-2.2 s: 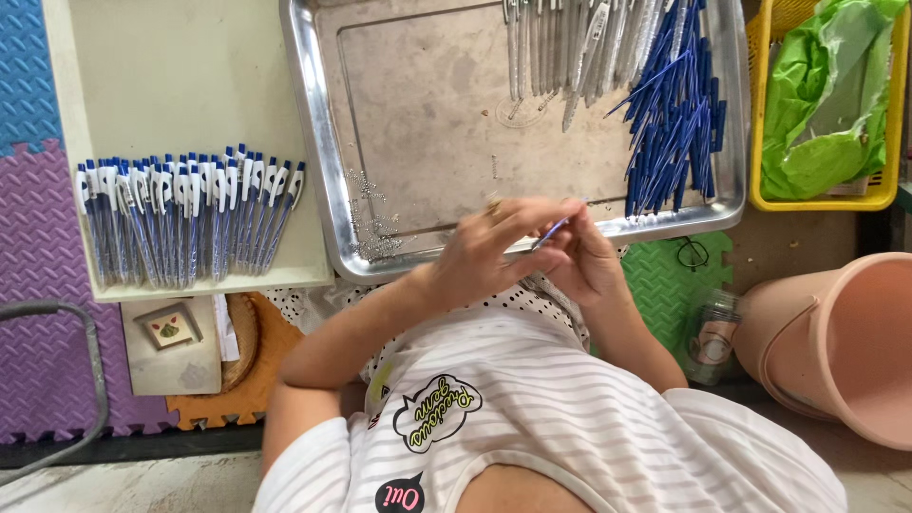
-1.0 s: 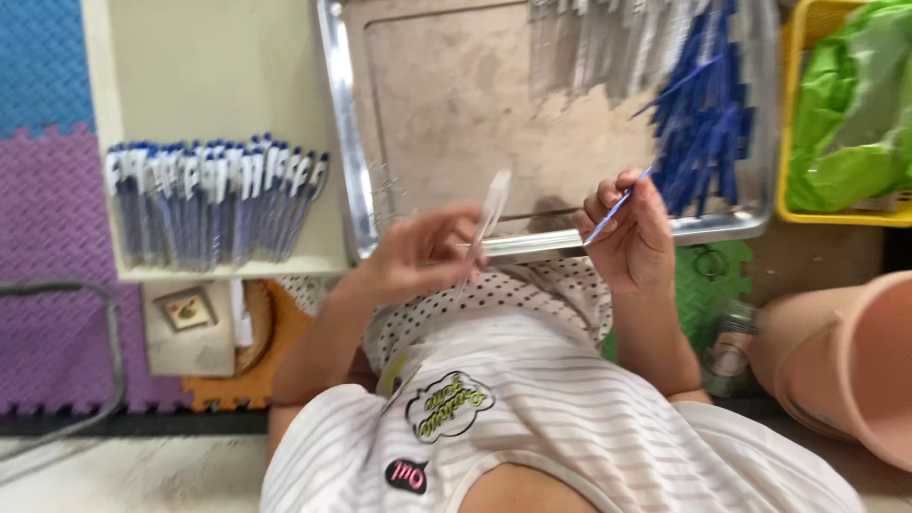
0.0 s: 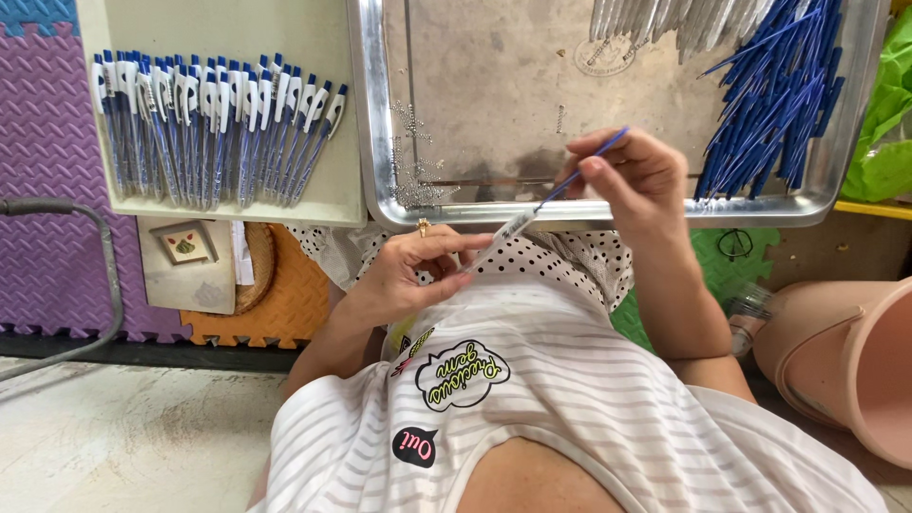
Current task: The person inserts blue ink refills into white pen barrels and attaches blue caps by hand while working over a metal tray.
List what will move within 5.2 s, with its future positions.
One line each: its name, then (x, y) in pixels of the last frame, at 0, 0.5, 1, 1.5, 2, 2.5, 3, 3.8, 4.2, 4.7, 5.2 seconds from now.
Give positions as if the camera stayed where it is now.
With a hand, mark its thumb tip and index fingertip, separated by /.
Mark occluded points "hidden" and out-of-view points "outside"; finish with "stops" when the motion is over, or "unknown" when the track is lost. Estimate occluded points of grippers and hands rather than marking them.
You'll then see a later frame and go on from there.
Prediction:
clear pen barrel with white clip: (494, 242) (504, 217) (515, 221) (525, 223) (509, 230) (499, 234) (498, 242) (488, 253) (496, 251) (514, 248) (517, 237)
thin blue ink refill: (581, 168) (501, 221) hidden hidden hidden hidden hidden hidden hidden hidden hidden
blue pen cap: hidden hidden hidden (755, 145) (708, 179) (622, 189) (596, 198) (553, 194) (554, 190) (597, 212) (599, 198)
left hand: (473, 279)/(488, 239) (485, 262)/(489, 219) (491, 257)/(498, 219) (497, 259)/(502, 222) (488, 265)/(494, 228) (487, 264)/(492, 229) (490, 268)/(497, 234) (495, 277)/(495, 247) (504, 282)/(499, 247) (525, 257)/(521, 232) (536, 250)/(524, 215)
right hand: (585, 160)/(576, 146) (535, 193)/(517, 170) (760, 114)/(755, 102) (740, 126)/(748, 135) (681, 209)/(694, 171) (615, 228)/(635, 118) (612, 199)/(617, 153) (556, 195)/(572, 155) (547, 197)/(563, 155) (606, 214)/(595, 191) (587, 195)/(573, 188)

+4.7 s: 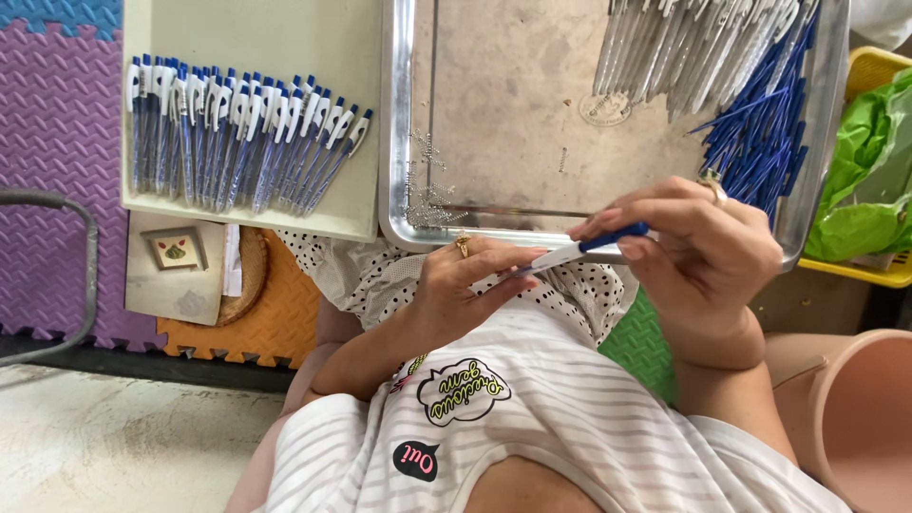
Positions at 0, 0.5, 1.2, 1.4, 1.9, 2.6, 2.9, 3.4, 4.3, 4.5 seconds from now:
clear pen barrel with white clip: (533, 266) (540, 257) (558, 236) (550, 234) (547, 219) (540, 229) (541, 221) (537, 222) (368, 169) (318, 134)
blue pen cap: (614, 237) (619, 224) (618, 194) (605, 192) (603, 190) (599, 188) (587, 176) hidden hidden hidden
left hand: (535, 280)/(535, 255) (548, 272)/(543, 239) (542, 250)/(545, 216) (539, 249)/(543, 216) (541, 249)/(539, 218) (536, 248)/(527, 224) (533, 243)/(522, 224) (530, 238)/(523, 224) (390, 162)/(387, 160) (343, 154)/(327, 137)
right hand: (624, 238)/(611, 220) (611, 220)/(596, 214) (638, 171)/(572, 202) (617, 173)/(566, 196) (597, 160)/(559, 177) (524, 232)/(509, 204) (525, 232)/(500, 198) (579, 167)/(513, 213) (588, 212)/(569, 146) (604, 208)/(590, 176)

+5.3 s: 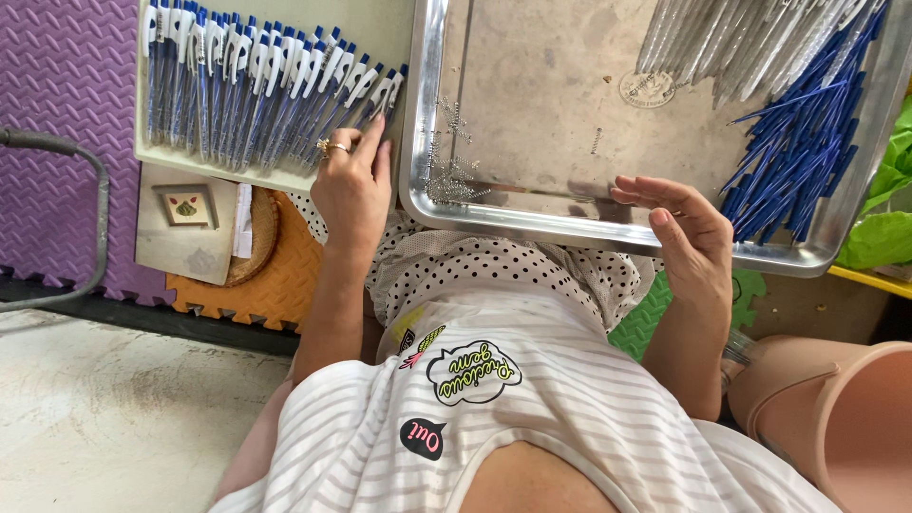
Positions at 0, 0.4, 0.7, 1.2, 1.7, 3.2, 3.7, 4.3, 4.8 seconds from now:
thin blue ink refill: hidden hidden hidden hidden hidden (638, 239) (609, 241) (627, 228) (698, 240)
left hand: (386, 147)/(381, 126) (384, 129)/(376, 100) (371, 136)/(375, 119) (562, 154)/(605, 155) (590, 182)/(599, 174) (563, 249)/(572, 237) (577, 244)/(588, 235) (620, 260)/(622, 257) (676, 35)/(683, 32)
right hand: (653, 212)/(638, 180) (666, 213)/(651, 182) (676, 216)/(664, 189) (796, 211)/(791, 189) (824, 96)/(820, 83) (680, 211)/(670, 223) (639, 241)/(629, 240) (636, 219)/(620, 214) (719, 223)/(712, 221)

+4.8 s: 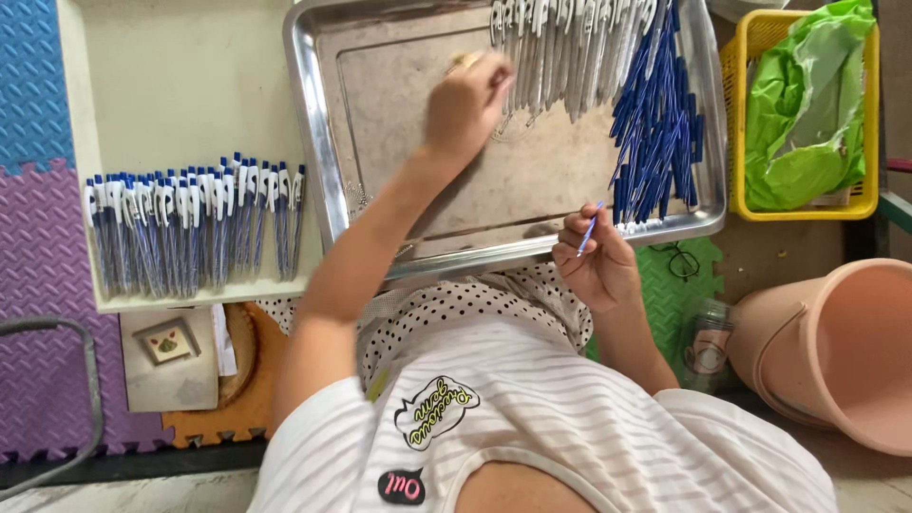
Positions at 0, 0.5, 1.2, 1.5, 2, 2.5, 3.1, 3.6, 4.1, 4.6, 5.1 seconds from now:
thin blue ink refill: (589, 232) (588, 231) (542, 215) (539, 217) (552, 222) (450, 264) hidden hidden hidden hidden hidden
clear pen barrel with white clip: hidden hidden (453, 276) (451, 283) (443, 280) (454, 259) (379, 256) (373, 254) (383, 259) (424, 266) (449, 259)
blue pen cap: hidden hidden hidden hidden hidden hidden hidden (640, 212) (644, 202) (557, 248) (493, 269)
left hand: (506, 82)/(507, 79) (527, 71)/outside (443, 306)/(447, 270) (444, 303)/(451, 272) (433, 292)/(446, 270) (451, 284)/(450, 255) (400, 272)/(391, 254) (397, 263)/(382, 244) (406, 269)/(391, 249) (442, 287)/(430, 268) (468, 287)/(455, 259)
right hand: (600, 213)/(591, 213) (598, 216)/(591, 215) (570, 194)/(549, 195) (564, 202)/(546, 203) (561, 211)/(555, 209) (480, 231)/(472, 220) (615, 202)/(610, 194) (617, 207)/(631, 204) (632, 208)/(639, 189) (561, 252)/(563, 238) (503, 273)/(501, 258)

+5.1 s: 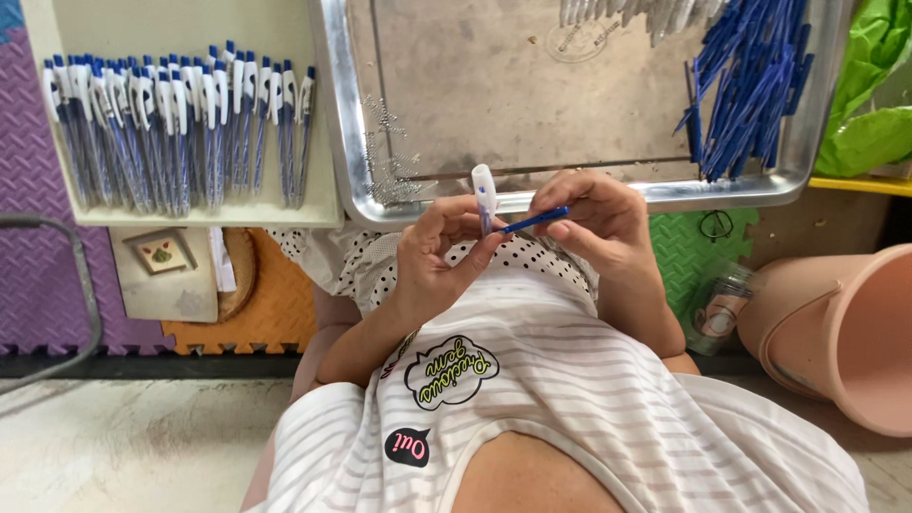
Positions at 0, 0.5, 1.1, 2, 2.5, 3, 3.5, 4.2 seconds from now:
clear pen barrel with white clip: (484, 202) (494, 235) (496, 232) (515, 233) (516, 230) (518, 228) (518, 205) (505, 211)
blue pen cap: (534, 219) (618, 192) (605, 199) (584, 185) (578, 187) (569, 192) (561, 167) (556, 178)
left hand: (502, 238)/(491, 203) (506, 252)/(495, 220) (491, 250)/(492, 225) (504, 255)/(506, 226) (511, 254)/(509, 221) (510, 251)/(511, 223) (504, 230)/(501, 202) (496, 222)/(494, 207)
right hand: (548, 226)/(546, 206) (654, 186)/(643, 171) (643, 199)/(635, 178) (583, 188)/(580, 171) (593, 165)/(553, 189) (577, 174)/(535, 195) (488, 230)/(491, 188) (568, 159)/(492, 192)

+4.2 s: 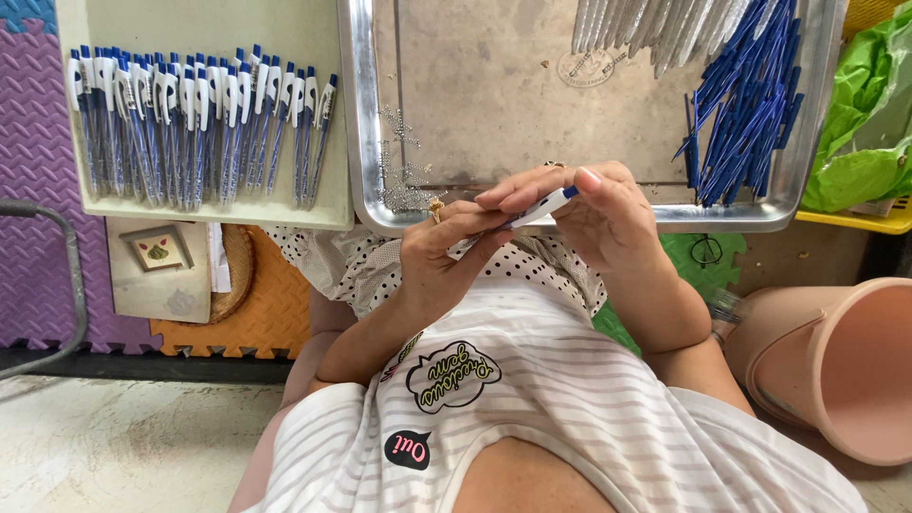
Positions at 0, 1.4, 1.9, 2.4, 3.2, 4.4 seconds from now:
clear pen barrel with white clip: (519, 219) (515, 213) (511, 198) (424, 159) hidden hidden
blue pen cap: (570, 191) (563, 191) (551, 166) (460, 128) hidden hidden
left hand: (508, 231)/(507, 215) (501, 222)/(500, 210) (502, 215)/(504, 202) (423, 172)/(423, 160) (342, 110)/(287, 58) (318, 111)/(268, 68)
right hand: (584, 172)/(509, 200) (573, 165)/(497, 200) (482, 215)/(486, 157) (534, 199)/(543, 115) (639, 178)/(639, 140) (714, 124)/(717, 129)

